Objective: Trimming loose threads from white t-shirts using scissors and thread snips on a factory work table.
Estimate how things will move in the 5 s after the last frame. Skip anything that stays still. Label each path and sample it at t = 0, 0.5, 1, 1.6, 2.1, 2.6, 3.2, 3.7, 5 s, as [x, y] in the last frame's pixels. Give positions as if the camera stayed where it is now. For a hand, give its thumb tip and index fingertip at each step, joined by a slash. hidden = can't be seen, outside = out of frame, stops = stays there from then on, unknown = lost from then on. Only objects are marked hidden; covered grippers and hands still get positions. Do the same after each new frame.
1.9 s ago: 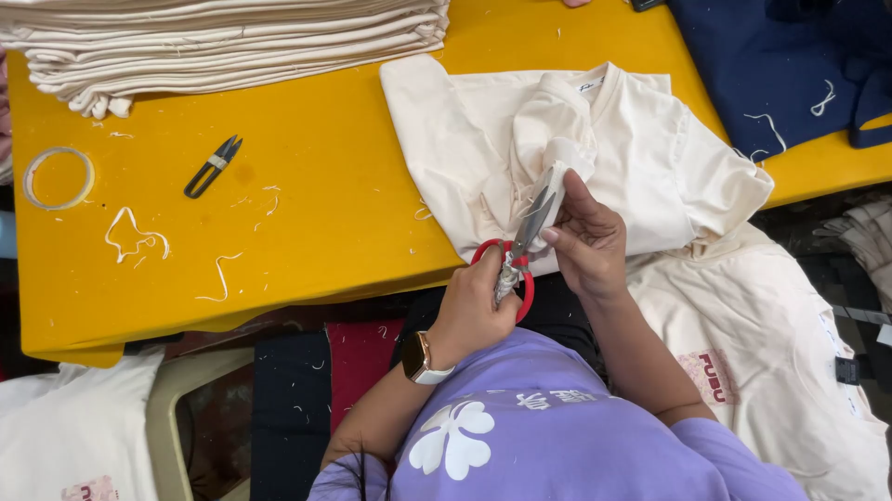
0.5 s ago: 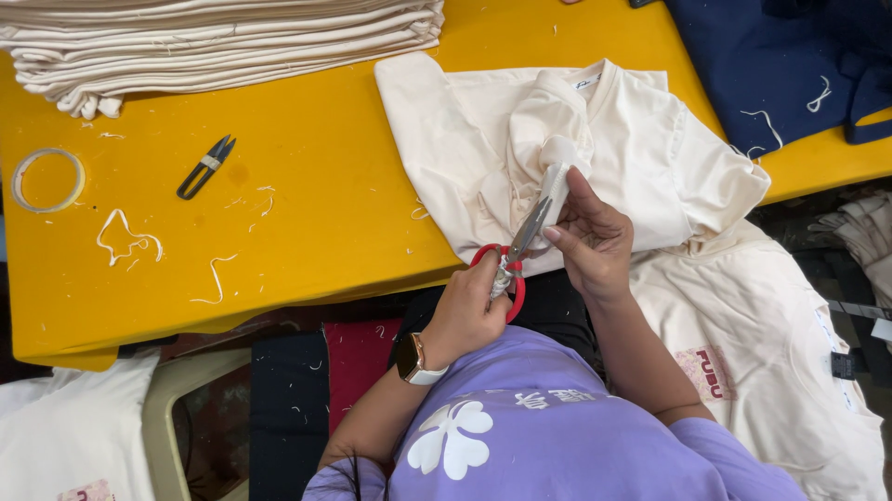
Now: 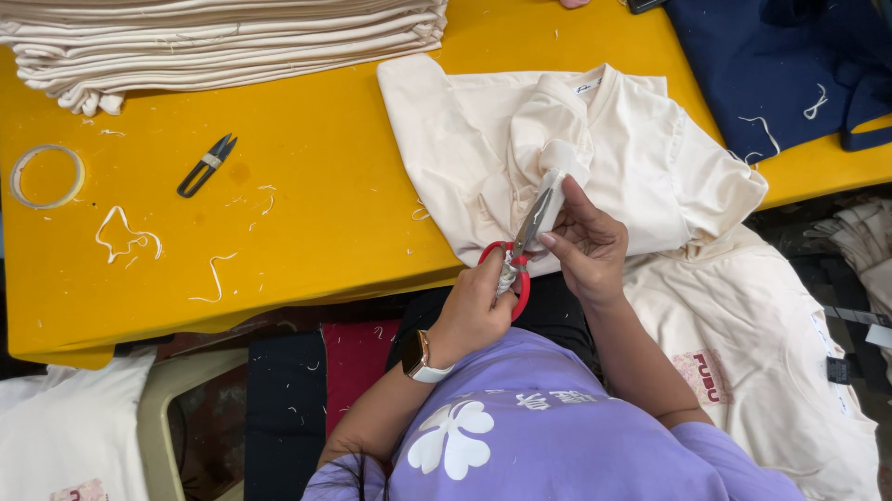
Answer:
cream white t-shirt: [583, 160] [582, 160] [587, 164] [564, 157] [569, 156] [587, 180] [547, 169] [553, 168] [574, 169]
red-handled scissors: [516, 255] [496, 236] [542, 113] [278, 191] stops
black thread snips: [208, 166] [208, 166] [208, 166] [208, 166] [208, 166] [208, 166] [208, 166] [208, 166] [296, 137]
thin tape roll: [47, 177] [47, 177] [47, 177] [47, 177] [47, 177] [47, 177] [47, 177] [47, 177] [345, 151]
left hand: [508, 293]/[510, 276] [511, 269]/[505, 236] [523, 155]/[528, 118] [567, 283]/[584, 239] [583, 245]/[575, 233] [546, 123]/[545, 116] [490, 292]/[472, 290] [245, 121]/[240, 100] [305, 156]/[292, 140]
right hand: [539, 240]/[569, 181] [547, 234]/[567, 171] [689, 206]/[669, 163] [638, 127]/[613, 127] [761, 142]/[742, 136] [763, 113]/[696, 96] [694, 223]/[695, 221] [503, 124]/[504, 82] unknown

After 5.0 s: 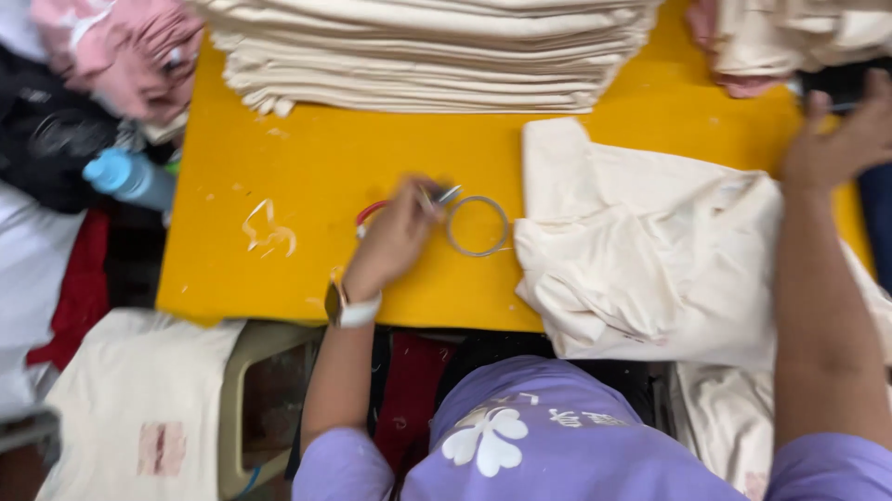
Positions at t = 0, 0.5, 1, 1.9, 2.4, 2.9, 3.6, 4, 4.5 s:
black thread snips: [429, 195] [546, 298] [565, 285] [577, 305] [576, 317] [569, 313] [575, 329] [557, 307] [597, 299]
thin tape roll: [477, 225] [611, 283] [630, 321] [635, 306] [648, 309] [646, 315] [666, 345] [642, 338] [659, 309]
left hand: [432, 214]/[423, 194] [577, 295]/[567, 290] [596, 290]/[593, 291] [603, 309]/[607, 294] [611, 322]/[617, 301] [609, 317]/[609, 301] [612, 334]/[614, 320] [590, 305]/[590, 293] [629, 312]/[623, 297]

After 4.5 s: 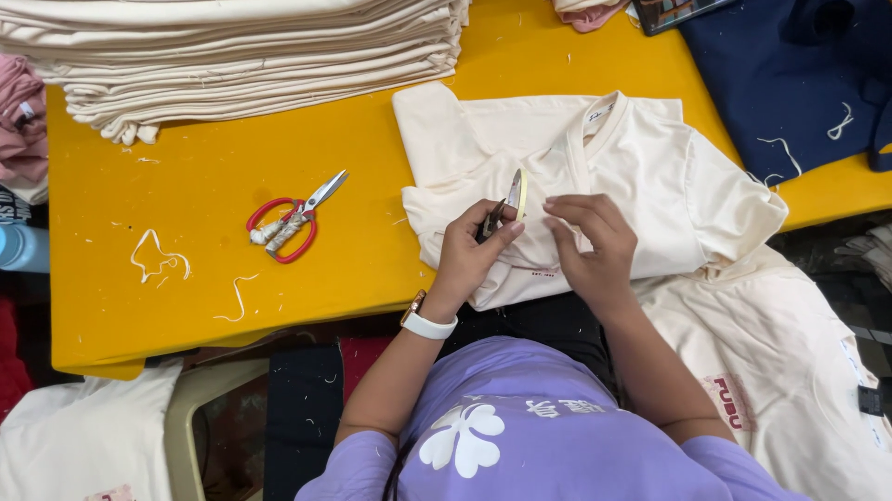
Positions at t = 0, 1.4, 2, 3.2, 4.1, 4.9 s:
black thread snips: [491, 221] [490, 234] [501, 218] [483, 276] [457, 185] [465, 182]
thin tape roll: [517, 198] [508, 214] [507, 218] [134, 164] stops
left hand: [523, 226]/[516, 214] [503, 246]/[493, 224] [503, 230]/[493, 214] [502, 291]/[502, 299] [487, 192]/[484, 192] [502, 179]/[477, 186]
right hand: [540, 217]/[541, 210] [520, 207]/[517, 207] [515, 208]/[514, 206] [505, 299]/[518, 251] [506, 166]/[519, 156] [522, 170]/[522, 163]

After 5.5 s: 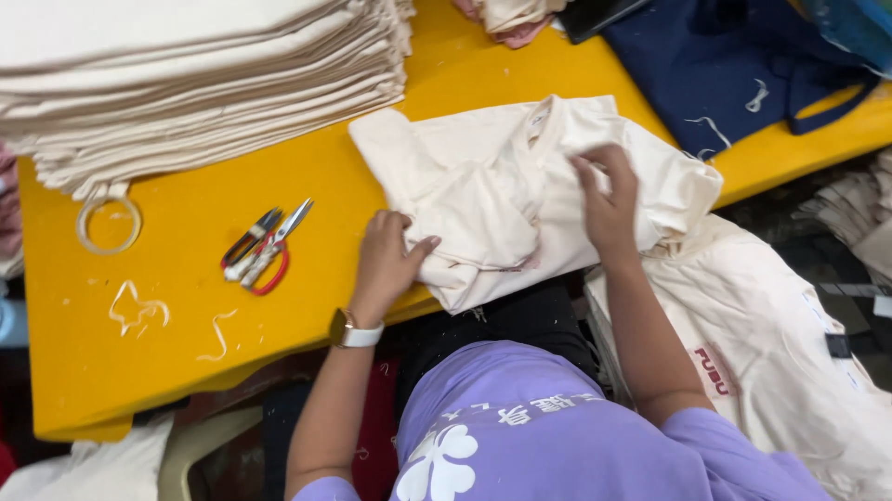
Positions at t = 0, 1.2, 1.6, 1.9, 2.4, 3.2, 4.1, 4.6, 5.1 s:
cream white t-shirt: [530, 195] [482, 109] [481, 126] [496, 153] [495, 156] [510, 151] stops
black thread snips: [252, 237] [252, 237] [252, 237] [252, 237] [252, 237] [252, 237] [252, 237] [252, 237] [395, 230]
left hand: [421, 235]/[407, 228] [264, 106]/[181, 65] [398, 267]/[403, 263] [402, 307]/[396, 300] [443, 285]/[420, 281] [425, 269]/[431, 254] [427, 271]/[427, 255] [339, 241]/[328, 229] [394, 234]/[383, 220]
right hand: [581, 159]/[585, 149] [630, 62]/[637, 54] [500, 212]/[491, 178] [530, 260]/[533, 263] [545, 247]/[542, 247] [455, 221]/[437, 197] [439, 229]/[441, 225] [447, 210]/[444, 211] [440, 230]/[440, 221]

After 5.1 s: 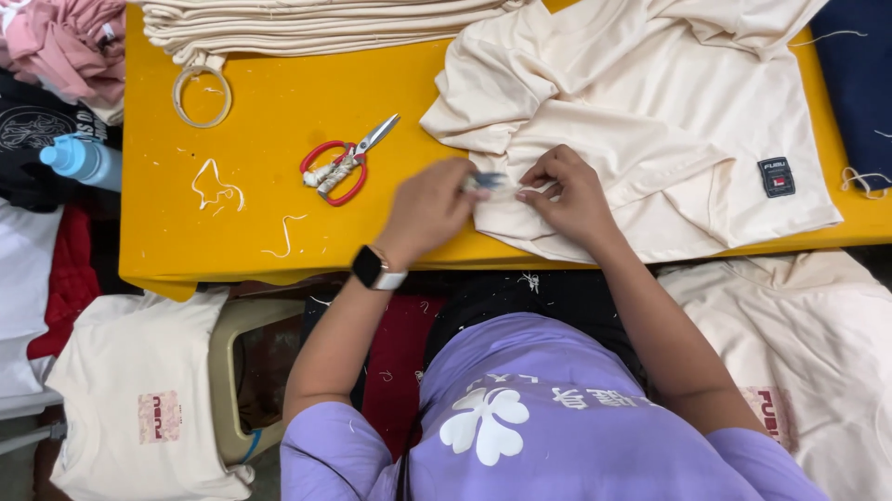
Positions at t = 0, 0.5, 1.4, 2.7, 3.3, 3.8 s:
cream white t-shirt: [634, 122] [637, 123] [632, 128] [629, 128] [605, 129] [592, 157]
black thread snips: [481, 181] [495, 176] [494, 179] [422, 173] hidden hidden
left hand: [476, 183]/[468, 165] [497, 182]/[492, 171] [490, 185]/[492, 184] [424, 192]/[425, 170] [364, 187]/[355, 188] [347, 188]/[350, 171]
right hand: [523, 190]/[526, 180] [526, 187]/[532, 180] [534, 170]/[537, 175] [548, 233]/[548, 207] [786, 208]/[821, 200] [843, 234]/[829, 241]

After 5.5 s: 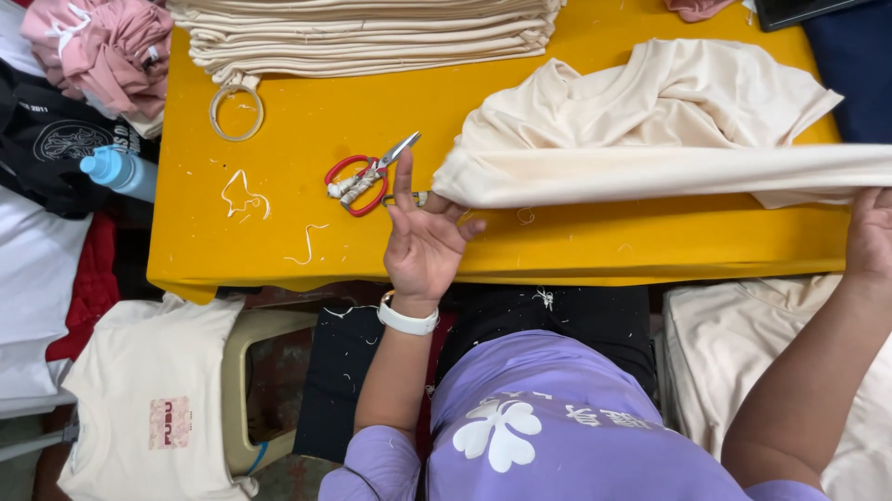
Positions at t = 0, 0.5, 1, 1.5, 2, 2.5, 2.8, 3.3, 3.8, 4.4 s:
cream white t-shirt: [655, 132] [641, 162] [654, 169] [647, 164] [647, 136] [635, 131] [638, 134] [633, 129] stops
red-handled scissors: [372, 174] [372, 174] [372, 174] [372, 174] [372, 174] [339, 167] [505, 230] [574, 252] [571, 261] [568, 262]
left hand: [394, 211]/[400, 157] [438, 258]/[441, 225] [390, 199]/[378, 179] [379, 184]/[369, 163] [362, 141]/[342, 93] [347, 195]/[328, 182] [504, 260]/[505, 221] [566, 285]/[577, 238] [559, 294]/[569, 262] [556, 295]/[569, 262]

